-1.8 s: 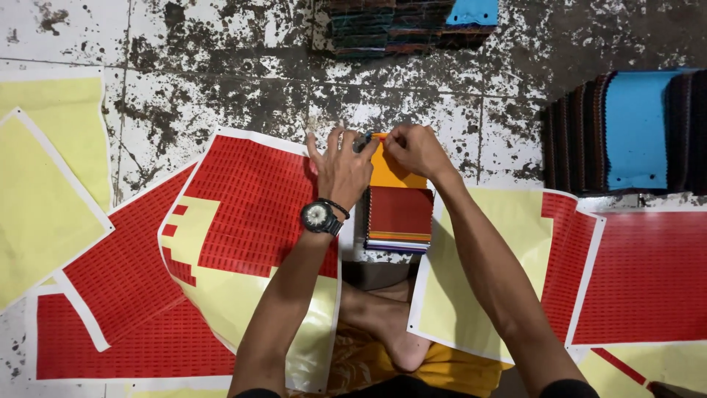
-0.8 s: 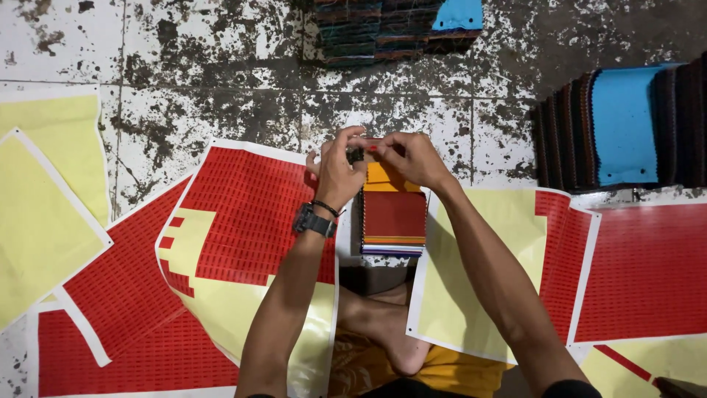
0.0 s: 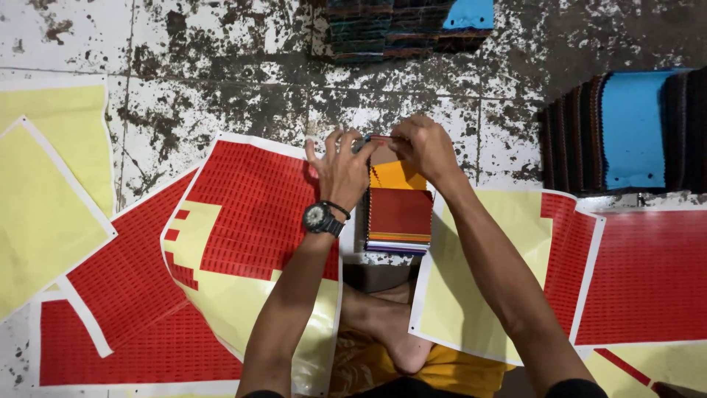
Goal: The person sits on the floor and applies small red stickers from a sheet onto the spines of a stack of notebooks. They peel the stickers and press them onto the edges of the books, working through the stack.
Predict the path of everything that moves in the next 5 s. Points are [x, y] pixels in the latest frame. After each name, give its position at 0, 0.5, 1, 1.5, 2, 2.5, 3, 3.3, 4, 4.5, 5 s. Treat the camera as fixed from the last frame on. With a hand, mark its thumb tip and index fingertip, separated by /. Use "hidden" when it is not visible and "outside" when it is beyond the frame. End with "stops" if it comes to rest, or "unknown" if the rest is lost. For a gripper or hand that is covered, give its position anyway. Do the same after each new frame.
small red sticker: hidden hidden hidden hidden hidden [357, 148] [377, 155] [379, 155] [377, 142] hidden hidden
left hand: [354, 160]/[374, 148] [352, 161]/[364, 130] [370, 158]/[375, 123] [356, 159]/[372, 151] [344, 153]/[355, 132] [348, 147]/[353, 131] [364, 147]/[372, 126] [371, 153]/[381, 134] [359, 158]/[373, 149] [353, 160]/[366, 145] [377, 126]/[388, 124]
right hand: [394, 146]/[392, 138] [391, 175]/[394, 164] [390, 160]/[385, 159] [387, 155]/[384, 155] [393, 147]/[397, 146] [393, 150]/[394, 148] [387, 162]/[382, 159] [388, 160]/[385, 162] [386, 156]/[385, 153] [394, 146]/[399, 147] [384, 171]/[377, 168]

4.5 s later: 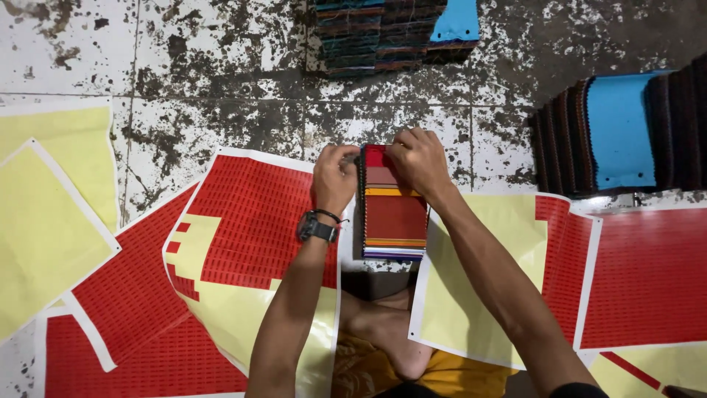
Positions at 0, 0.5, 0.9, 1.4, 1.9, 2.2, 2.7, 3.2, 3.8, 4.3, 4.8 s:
small red sticker: hidden [371, 174] [381, 155] [373, 151] hidden hidden hidden hidden hidden hidden hidden
small red sticker: hidden hidden hidden hidden hidden [348, 184] [371, 174] [371, 176] [373, 151] [373, 151] hidden
left hand: [348, 168]/[360, 153] [369, 135]/[380, 132] [341, 142]/[343, 138] [360, 170]/[375, 158] [348, 157]/[357, 145] [350, 145]/[357, 135] [360, 128]/[369, 124] [357, 131]/[361, 128] [353, 159]/[357, 153] [357, 163]/[371, 155] [348, 162]/[362, 147]
right hand: [388, 153]/[393, 154] [378, 177]/[372, 174] [389, 159]/[385, 158] [381, 161]/[380, 159] [388, 148]/[394, 154] [392, 159]/[396, 161] [380, 177]/[375, 175] [377, 181]/[375, 179] [383, 159]/[382, 159] [382, 158]/[383, 160] [395, 147]/[397, 152]

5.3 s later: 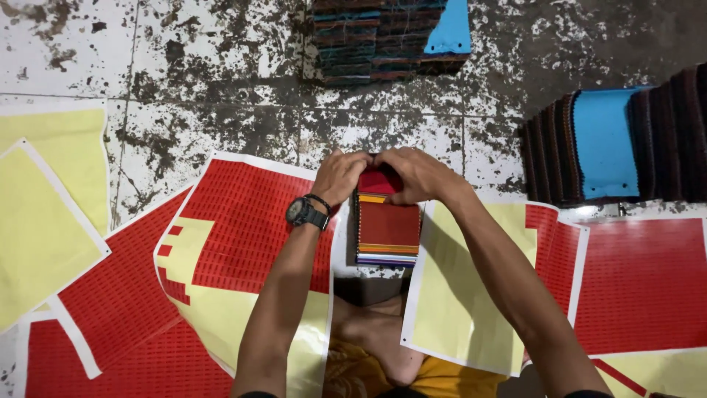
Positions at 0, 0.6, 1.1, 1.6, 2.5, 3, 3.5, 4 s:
mostly empty yellow sticker sheet: [495, 285] [495, 285] [495, 285] [495, 285] [497, 307] [508, 306] [513, 306] [522, 306]
small red sticker: hidden hidden hidden hidden hidden hidden [541, 252] [530, 233]
left hand: [364, 163]/[373, 167] [357, 164]/[365, 150] [367, 176]/[369, 165] [367, 175]/[373, 176] [519, 270]/[529, 253] [519, 289]/[518, 255] [533, 253]/[531, 251] [530, 251]/[523, 234]
right hand: [390, 202]/[380, 167] [385, 178]/[381, 154] [395, 239]/[392, 237] [389, 255]/[381, 241] [528, 263]/[565, 251] [534, 251]/[541, 254] [556, 259]/[548, 257] [538, 249]/[546, 251]

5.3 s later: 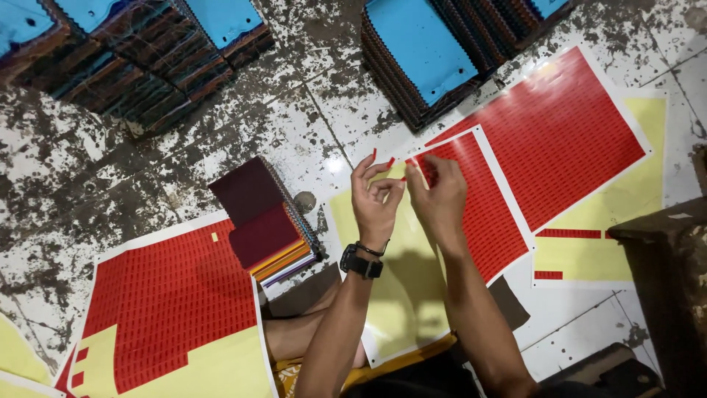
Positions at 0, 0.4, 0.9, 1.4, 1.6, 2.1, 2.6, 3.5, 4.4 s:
small red sticker: [391, 163] [384, 171] [386, 168] [359, 173] [326, 176] [193, 225] [224, 185] [222, 186] hidden
small red sticker: [374, 154] [373, 160] [372, 151] [343, 159] [309, 162] hidden hidden hidden [215, 197]
small red sticker: hidden [364, 157] [362, 149] [330, 150] [296, 156] hidden hidden hidden hidden
small red sticker: hidden hidden hidden [320, 153] [293, 163] hidden hidden hidden hidden
left hand: [402, 185]/[370, 158] [392, 188]/[360, 161] [397, 184]/[358, 155] [320, 171]/[318, 155] [290, 178]/[293, 166] [159, 220]/[192, 221] [201, 218]/[201, 209] [215, 210]/[217, 197] [210, 213]/[197, 184]
right hand: [408, 171]/[421, 162] [411, 172]/[413, 172] [406, 165]/[417, 156] [357, 218]/[365, 212] [321, 217]/[331, 186] [205, 223]/[198, 221] [226, 187]/[224, 186] [230, 185]/[234, 184] [226, 197]/[224, 194]

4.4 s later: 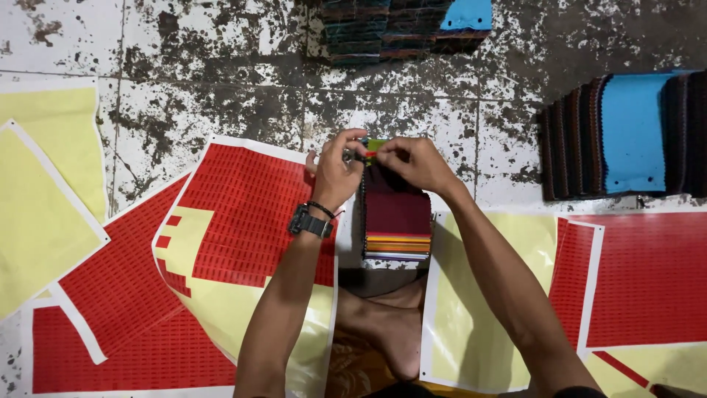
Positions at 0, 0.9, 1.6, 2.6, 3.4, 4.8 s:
left hand: [356, 165]/[366, 134] [351, 161]/[371, 153] [356, 160]/[368, 139] [354, 158]/[368, 152] [336, 158]/[350, 145] [359, 166]/[372, 152]
right hand: [381, 161]/[379, 157] [391, 152]/[387, 132] [383, 158]/[380, 153] [395, 153]/[391, 135] [394, 147]/[395, 155] [382, 152]/[380, 153]

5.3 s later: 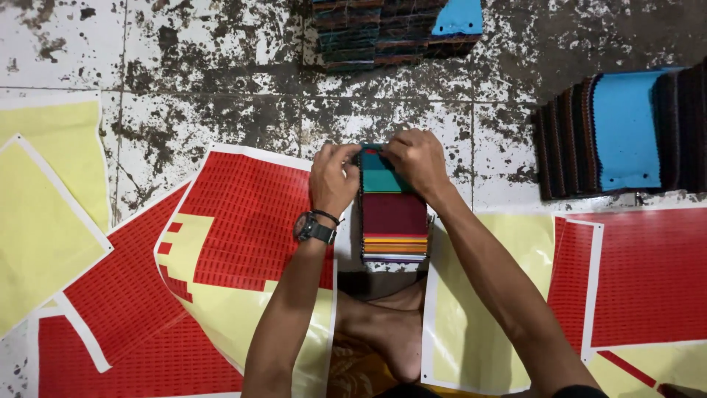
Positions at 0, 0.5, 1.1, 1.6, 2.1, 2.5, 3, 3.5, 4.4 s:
left hand: [349, 169]/[359, 152] [367, 133]/[374, 130] [347, 159]/[353, 153] [357, 164]/[369, 158] [360, 154]/[369, 148] [366, 158]/[371, 162] [370, 168]/[372, 162] [376, 182]/[376, 161] [271, 295]/[267, 275]
right hand: [386, 150]/[388, 153] [372, 179]/[368, 174] [381, 153]/[377, 156] [388, 155]/[387, 142] [388, 150]/[394, 158] [405, 189]/[394, 172] [402, 183]/[400, 180] [398, 189]/[402, 174] [303, 277]/[293, 270]

